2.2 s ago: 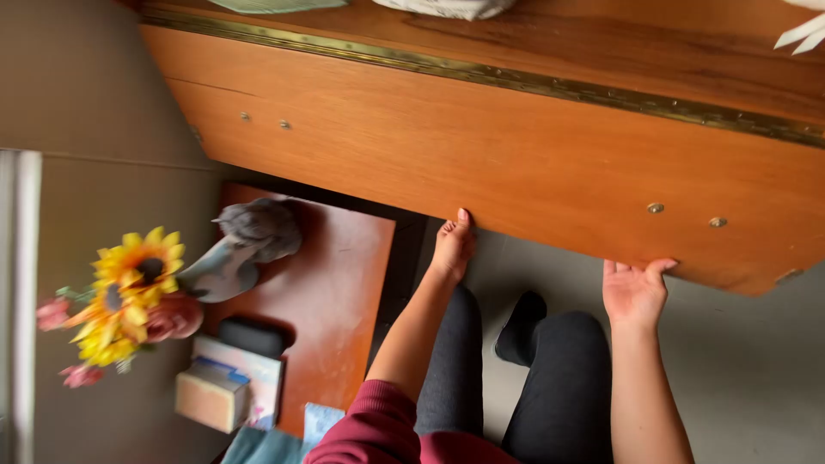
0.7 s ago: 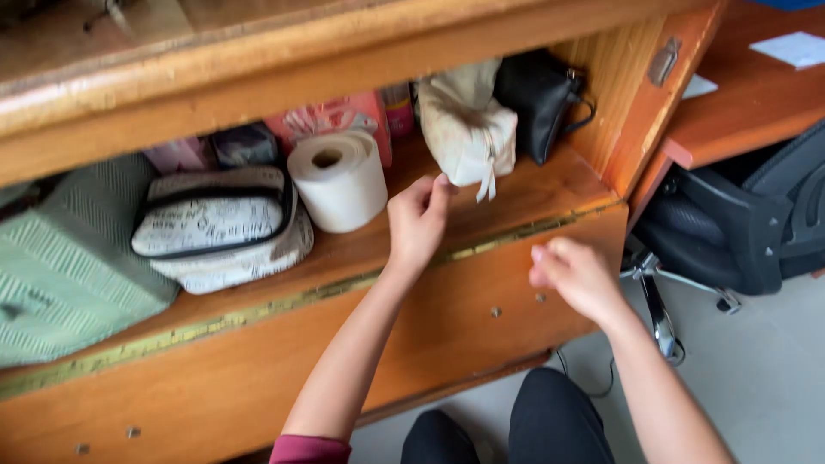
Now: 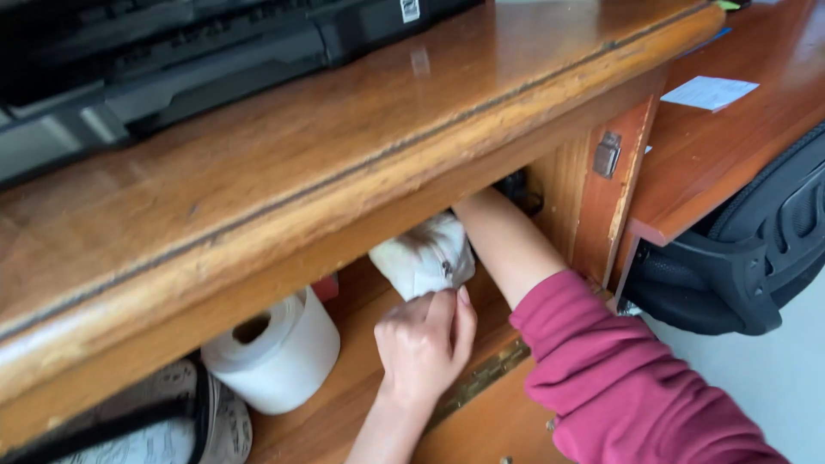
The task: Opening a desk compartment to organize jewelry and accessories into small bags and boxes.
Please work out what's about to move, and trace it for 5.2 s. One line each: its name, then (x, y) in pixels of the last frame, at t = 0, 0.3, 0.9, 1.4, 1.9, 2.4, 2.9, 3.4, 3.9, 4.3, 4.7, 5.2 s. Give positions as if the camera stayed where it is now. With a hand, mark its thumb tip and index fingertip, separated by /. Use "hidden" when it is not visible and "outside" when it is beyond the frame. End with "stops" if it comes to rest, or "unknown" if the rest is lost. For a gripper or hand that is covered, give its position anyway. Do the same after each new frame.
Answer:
small purple wooden jewelry box: hidden hidden hidden hidden (458, 326) (451, 338) (446, 345) (454, 319) (427, 323) (428, 323) (393, 343) (393, 343)
sheer drawstring jewelry pouch: hidden hidden hidden hidden hidden hidden hidden (461, 317) (441, 325) (418, 280) (366, 346) (306, 412)
white quilted floral makeup bag: (425, 258) (430, 262) (457, 245) (460, 240) (426, 230) stops
left hand: (463, 293)/(450, 314) (460, 295)/(450, 311) (473, 263)/(466, 290) (462, 244)/(438, 237) (468, 381)/(417, 326) (467, 377)/(420, 349) (465, 364)/(416, 353) (471, 359)/(420, 349) (456, 361)/(410, 351) (448, 357)/(402, 343) (364, 362)/(347, 355) (262, 402)/(273, 410)
right hand: (471, 113)/(481, 80) (471, 112)/(484, 75) (428, 129)/(441, 80) (413, 185)/(428, 127) (485, 356)/(455, 308) (466, 364)/(453, 331) (460, 339)/(449, 310) (436, 263)/(425, 248) (457, 337)/(436, 322) (418, 264)/(430, 262) (364, 336)/(378, 329) (301, 420)/(257, 408)

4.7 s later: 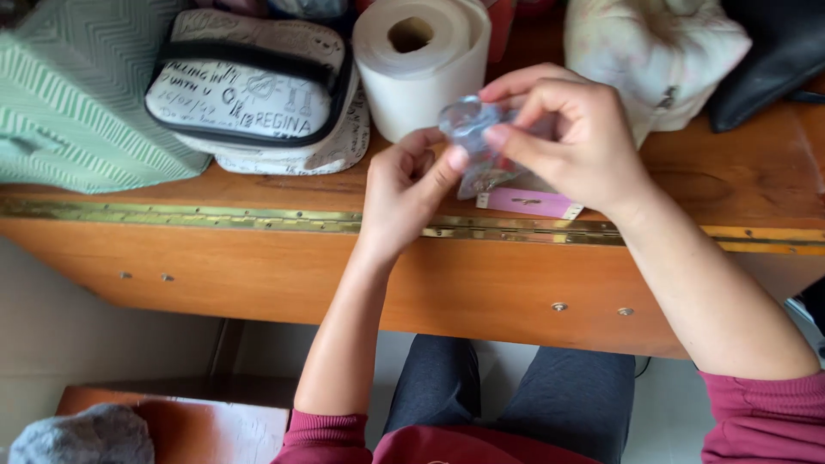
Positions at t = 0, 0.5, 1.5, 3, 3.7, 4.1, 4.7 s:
sheer drawstring jewelry pouch: (487, 148) (393, 166) (416, 150) (418, 154) (422, 198) (517, 387) (573, 388)
left hand: (474, 162)/(459, 140) (359, 123)/(364, 139) (405, 122)/(395, 91) (357, 125)/(348, 133) (401, 215)/(372, 186) (480, 378)/(440, 351) (562, 387)/(552, 373)
right hand: (494, 136)/(514, 140) (385, 170)/(353, 127) (421, 123)/(407, 99) (443, 142)/(460, 119) (476, 181)/(468, 192) (545, 382)/(571, 361) (591, 424)/(606, 414)

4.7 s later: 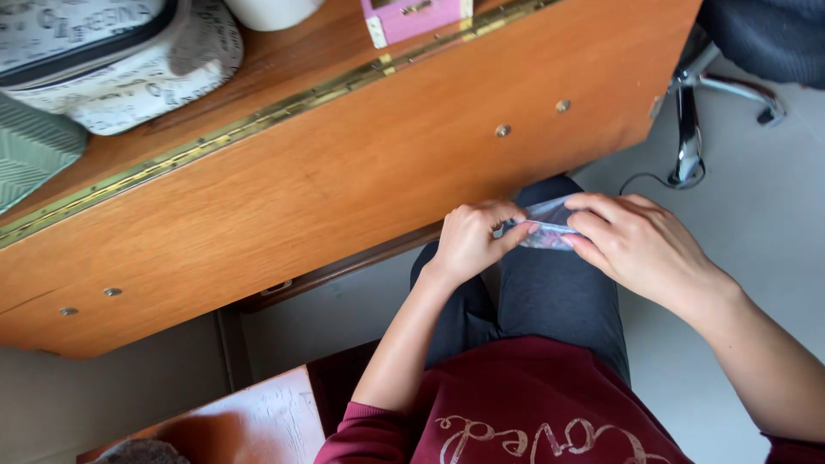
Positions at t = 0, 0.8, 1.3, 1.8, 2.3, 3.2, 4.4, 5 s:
sheer drawstring jewelry pouch: (545, 227) (538, 221) (540, 226) (537, 229) (540, 234) (577, 258) (575, 238) (560, 239)
small gold earrings: hidden (499, 263) (507, 268) (524, 261) hidden hidden hidden hidden
left hand: (535, 229)/(523, 224) (507, 233)/(527, 224) (496, 237)/(530, 237) (491, 222)/(530, 218) (518, 250)/(521, 224) (547, 252)/(553, 239) (543, 254)/(546, 239) (549, 265)/(540, 202)
right hand: (573, 247)/(581, 230) (561, 254)/(555, 249) (560, 258)/(549, 249) (564, 261)/(552, 257) (568, 258)/(555, 253) (608, 250)/(610, 240) (574, 257)/(570, 240) (550, 281)/(555, 225)

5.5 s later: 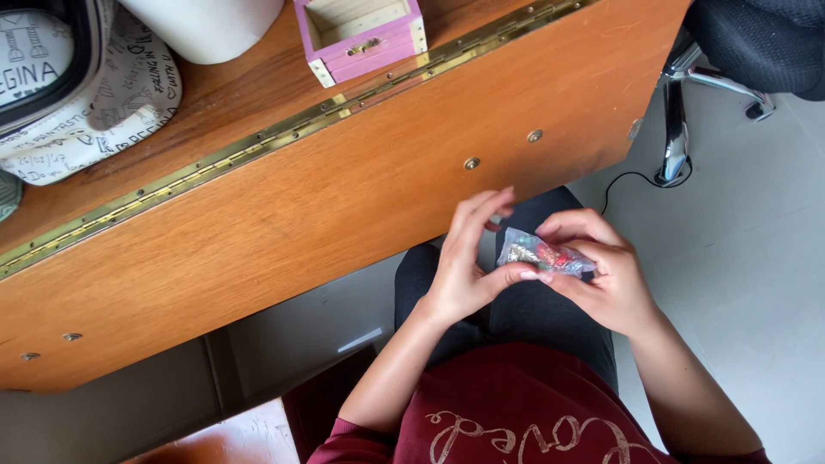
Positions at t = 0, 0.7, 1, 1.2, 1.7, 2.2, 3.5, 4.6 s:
small purple wooden jewelry box: (361, 28) (361, 28) (361, 28) (361, 28) (361, 28) (361, 28) (359, 10) (364, 17)
sheer drawstring jewelry pouch: (541, 254) (525, 215) (518, 224) (519, 213) (503, 242) (446, 142) (359, 19) (366, 32)
left hand: (535, 267)/(508, 192) (524, 239)/(537, 257) (528, 250)/(523, 268) (535, 264)/(507, 274) (470, 197)/(472, 207) (452, 183)/(441, 177) (372, 76)/(341, 44) (383, 89)/outside
right hand: (542, 275)/(540, 254) (533, 222)/(524, 204) (521, 232)/(519, 201) (522, 210)/(525, 191) (539, 248)/(508, 225) (473, 165)/(470, 137) (398, 63)/(388, 32) outside

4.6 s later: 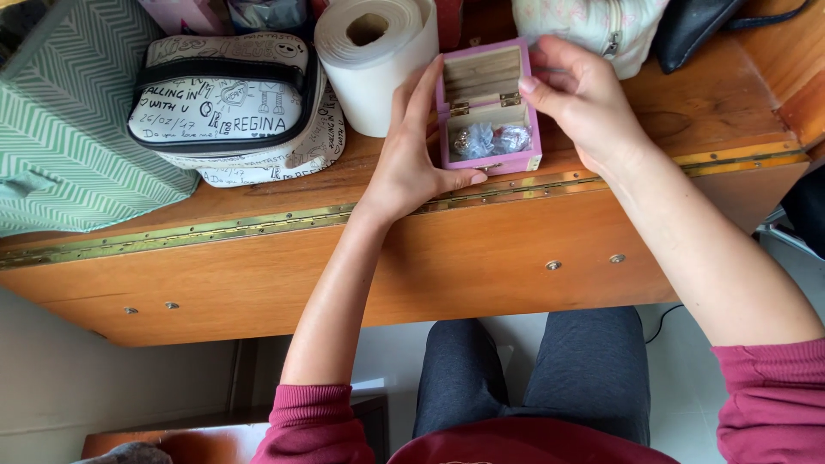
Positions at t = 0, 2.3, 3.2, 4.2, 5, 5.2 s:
small purple wooden jewelry box: (489, 122) (448, 124) (434, 146) stops
white quilted floral makeup bag: hidden (617, 36) (552, 113) (519, 112) (546, 85) (586, 89)
black leather pouch: (696, 28) (711, 58) (762, 41) (621, 47) (727, 33) (727, 33)
left hand: (486, 182)/(438, 55) (535, 142)/(536, 81) (527, 188)/(529, 153) (497, 203)/(517, 162) (558, 166)/(559, 154) (665, 171)/(673, 152)
right hand: (522, 86)/(534, 41) (759, 12)/(789, 31) (735, 62)/outside (669, 23)/(666, 15) (635, 150)/(630, 107) (646, 193)/(702, 149)

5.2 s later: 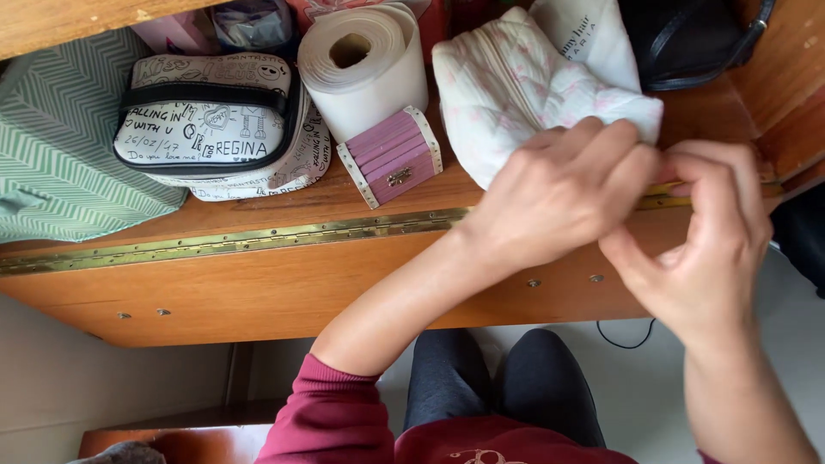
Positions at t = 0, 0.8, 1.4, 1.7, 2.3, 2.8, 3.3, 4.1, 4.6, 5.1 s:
white quilted floral makeup bag: (535, 101) (632, 164) (647, 191) (655, 194) (645, 167) (595, 140) (555, 112) (555, 112) (555, 112) (605, 115)
small turquoise and purple woven pouch: hidden hidden hidden (613, 199) (608, 177) (582, 115) (574, 82) (295, 188) (301, 222) hidden
left hand: (622, 185)/(628, 166) (484, 91)/(469, 97) (570, 226)/(588, 177) (548, 259)/(563, 235) (561, 242)/(569, 215) (535, 185)/(530, 148) (543, 96)/(536, 65) (288, 189)/(280, 150) (435, 96)/(433, 33) (440, 71)/(428, 9)
right hand: (607, 205)/(660, 161) (798, 197)/(806, 197) (705, 211)/(698, 192) (676, 255)/(706, 199) (637, 205)/(641, 162) (609, 125)/(618, 112) (620, 79)/(646, 61) (372, 232)/(361, 204) (532, 116)/(527, 111) (445, 98)/(455, 69)

